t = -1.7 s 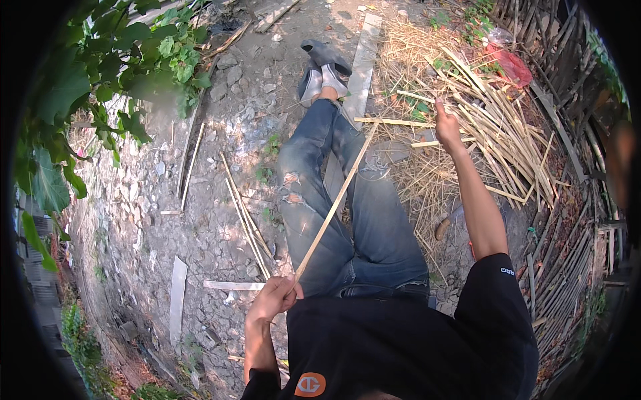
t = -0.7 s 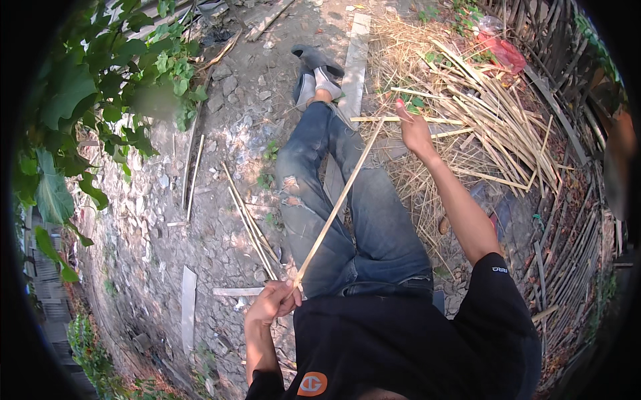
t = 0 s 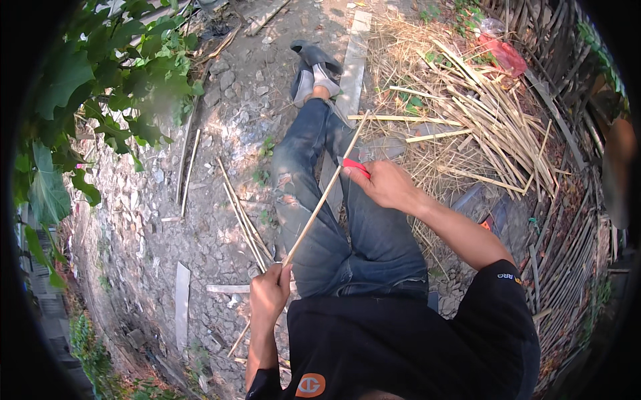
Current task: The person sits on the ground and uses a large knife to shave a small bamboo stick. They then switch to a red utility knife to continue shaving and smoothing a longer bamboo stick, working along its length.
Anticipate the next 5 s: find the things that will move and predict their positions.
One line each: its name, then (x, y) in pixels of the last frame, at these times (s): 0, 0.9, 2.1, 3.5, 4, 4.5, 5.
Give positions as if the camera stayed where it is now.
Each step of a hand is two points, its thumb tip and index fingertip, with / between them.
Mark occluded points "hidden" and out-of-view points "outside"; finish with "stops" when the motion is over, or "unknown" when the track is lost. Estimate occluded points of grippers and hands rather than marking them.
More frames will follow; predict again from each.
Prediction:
long thin bamboo stick: (312, 217) (149, 183) (326, 173) (298, 173) (310, 180) (294, 173) (298, 174)
red utility knife: (355, 167) (320, 159) (350, 143) (315, 173) (327, 175) (305, 178) (306, 170)
left hand: (288, 265)/(280, 276) (157, 178)/(166, 160) (308, 227)/(311, 212) (290, 227)/(296, 213) (296, 233)/(298, 218) (285, 228)/(293, 218) (283, 235)/(295, 225)
right hand: (347, 176)/(369, 186) (306, 166)/(303, 165) (343, 150)/(347, 158) (308, 182)/(328, 176) (317, 184)/(339, 177) (296, 190)/(315, 202) (305, 179)/(315, 200)

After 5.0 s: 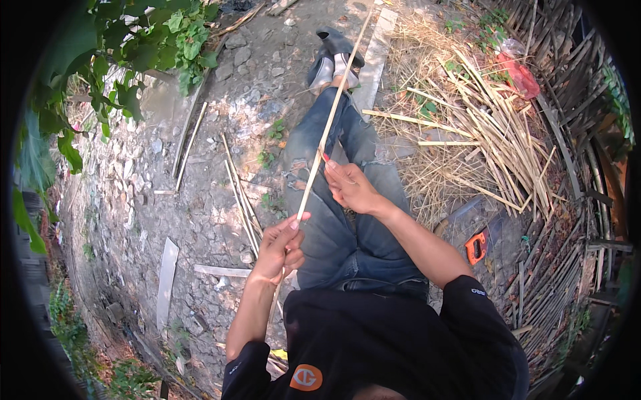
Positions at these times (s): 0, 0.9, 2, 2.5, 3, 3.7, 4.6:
long thin bamboo stick: (317, 160) (320, 170) (336, 161) (343, 202) (318, 170) (330, 167) (322, 168)
red utility knife: (325, 157) (342, 163) (367, 166) (422, 99) (406, 114) (351, 176) (402, 138)
left hand: (295, 222)/(307, 213) (297, 234)/(307, 221) (313, 219)/(320, 208) (292, 261)/(301, 254) (293, 237)/(300, 226) (324, 195)/(323, 180) (307, 213)/(306, 200)
right hand: (325, 167)/(330, 190) (334, 169)/(351, 184) (365, 169)/(379, 178) (419, 107)/(424, 128) (397, 116)/(400, 122) (346, 183)/(362, 183) (398, 139)/(409, 154)

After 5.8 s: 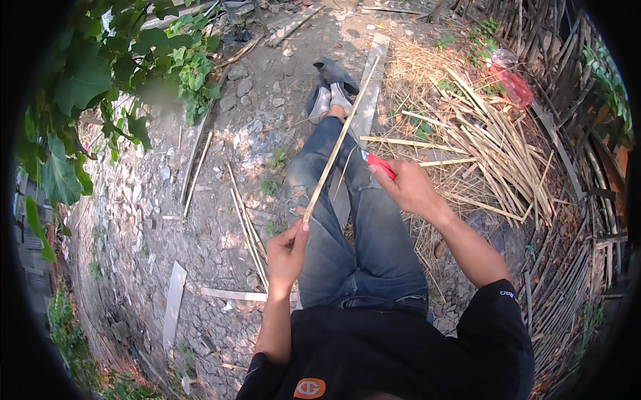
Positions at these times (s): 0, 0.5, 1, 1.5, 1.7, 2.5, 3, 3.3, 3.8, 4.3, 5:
long thin bamboo stick: (320, 185) (325, 203) (311, 188) (327, 187) (341, 239) (352, 181) (333, 188) (327, 190) (308, 203) (331, 197) (326, 191)
red utility knife: (379, 165) (360, 157) (427, 134) (337, 202) (451, 125) (375, 151) (340, 219) (333, 210) (420, 134) (344, 198) (336, 221)
left hand: (305, 228)/(306, 221) (306, 251)/(308, 247) (293, 245)/(304, 246) (311, 243)/(316, 244) (298, 284)/(304, 286) (324, 236)/(334, 240) (312, 228)/(326, 243) (308, 235)/(316, 254) (285, 252)/(300, 265) (315, 241)/(319, 237) (318, 226)/(317, 211)
right hand: (376, 167)/(391, 180) (363, 158)/(377, 172) (421, 135)/(427, 157) (341, 194)/(361, 199) (440, 122)/(440, 143) (353, 160)/(354, 170) (333, 224)/(347, 226) (335, 204)/(355, 212) (417, 139)/(422, 160) (352, 187)/(367, 198) (333, 229)/(353, 227)

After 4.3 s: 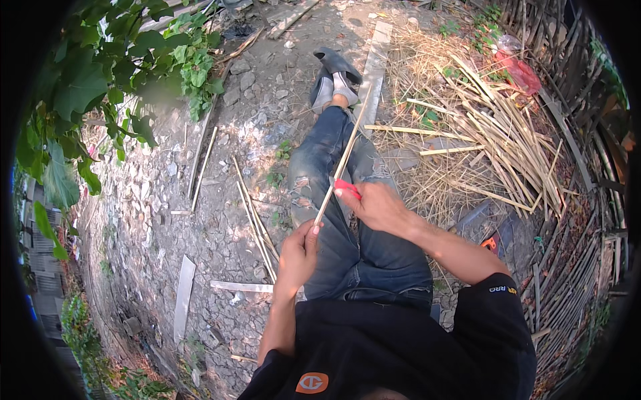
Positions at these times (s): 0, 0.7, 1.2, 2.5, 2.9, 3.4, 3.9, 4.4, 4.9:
long thin bamboo stick: (332, 188) (325, 182) (307, 206) (323, 177) (329, 189) (312, 190) (320, 175) (318, 212) (349, 160)
red utility knife: (346, 188) (336, 213) (452, 111) (340, 200) (354, 166) (411, 118) (331, 201) (474, 107) (383, 119)
left hand: (316, 233)/(321, 228) (317, 218)/(317, 202) (297, 264)/(299, 251) (319, 215)/(317, 200) (317, 240)/(312, 226) (304, 243)/(300, 228) (317, 222)/(311, 208) (300, 281)/(303, 266) (319, 234)/(328, 220)
right hand: (353, 177)/(369, 188) (332, 221)/(354, 218) (448, 110)/(448, 134) (336, 205)/(361, 209) (348, 169)/(369, 173) (406, 126)/(422, 152) (330, 195)/(351, 198) (473, 105)/(471, 128) (357, 131)/(354, 138)

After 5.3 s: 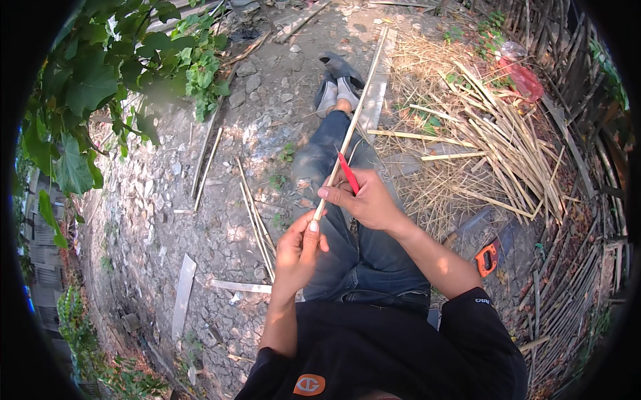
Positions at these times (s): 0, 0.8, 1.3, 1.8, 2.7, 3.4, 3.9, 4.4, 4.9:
long thin bamboo stick: (335, 168) (331, 176) (323, 174) (319, 175) (307, 185) (291, 205) (345, 173) (323, 184) (339, 211)
red utility knife: (348, 172) (346, 186) (329, 206) (331, 189) (370, 160) (434, 113) (367, 141) (330, 218) (426, 106)
left hand: (315, 225)/(325, 213) (308, 237)/(306, 223) (310, 225)/(306, 215) (305, 224)/(302, 214) (288, 247)/(289, 237) (270, 261)/(279, 256) (327, 229)/(332, 212) (311, 223)/(316, 210) (298, 257)/(304, 247)
right hand: (322, 191)/(324, 193) (341, 187)/(357, 196) (322, 220)/(341, 218) (320, 208)/(345, 206) (366, 162)/(380, 176) (432, 112)/(431, 136) (343, 154)/(347, 156) (325, 226)/(349, 222) (424, 104)/(427, 130)

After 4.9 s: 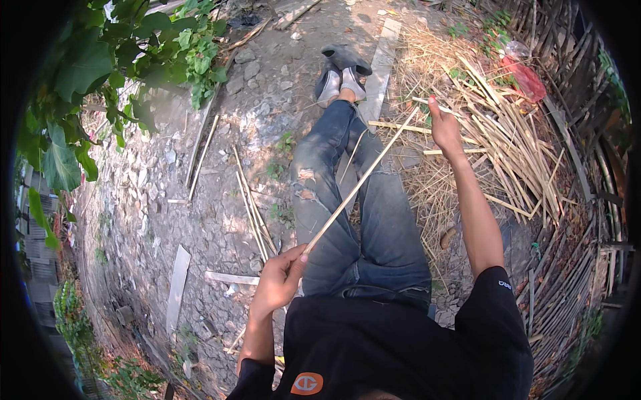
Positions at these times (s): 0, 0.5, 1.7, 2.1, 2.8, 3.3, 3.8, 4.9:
long thin bamboo stick: (343, 205) (313, 176) (328, 176) (319, 217) (331, 187) (308, 213) (343, 189) (327, 197)
red utility knife: (433, 101) (332, 199) (337, 206) (464, 99) (352, 175) (472, 103) (379, 132) (351, 171)
left hand: (301, 252)/(306, 242) (301, 223)/(302, 209) (315, 220)/(324, 212) (291, 269)/(304, 269) (311, 234)/(324, 242) (281, 268)/(297, 275) (314, 242)/(334, 246) (310, 243)/(314, 230)
right hand: (431, 99)/(432, 125) (330, 204)/(352, 203) (332, 216)/(353, 211) (457, 96)/(458, 122) (352, 173)/(371, 180) (461, 97)/(458, 120) (354, 140)/(352, 150) (339, 183)/(357, 195)

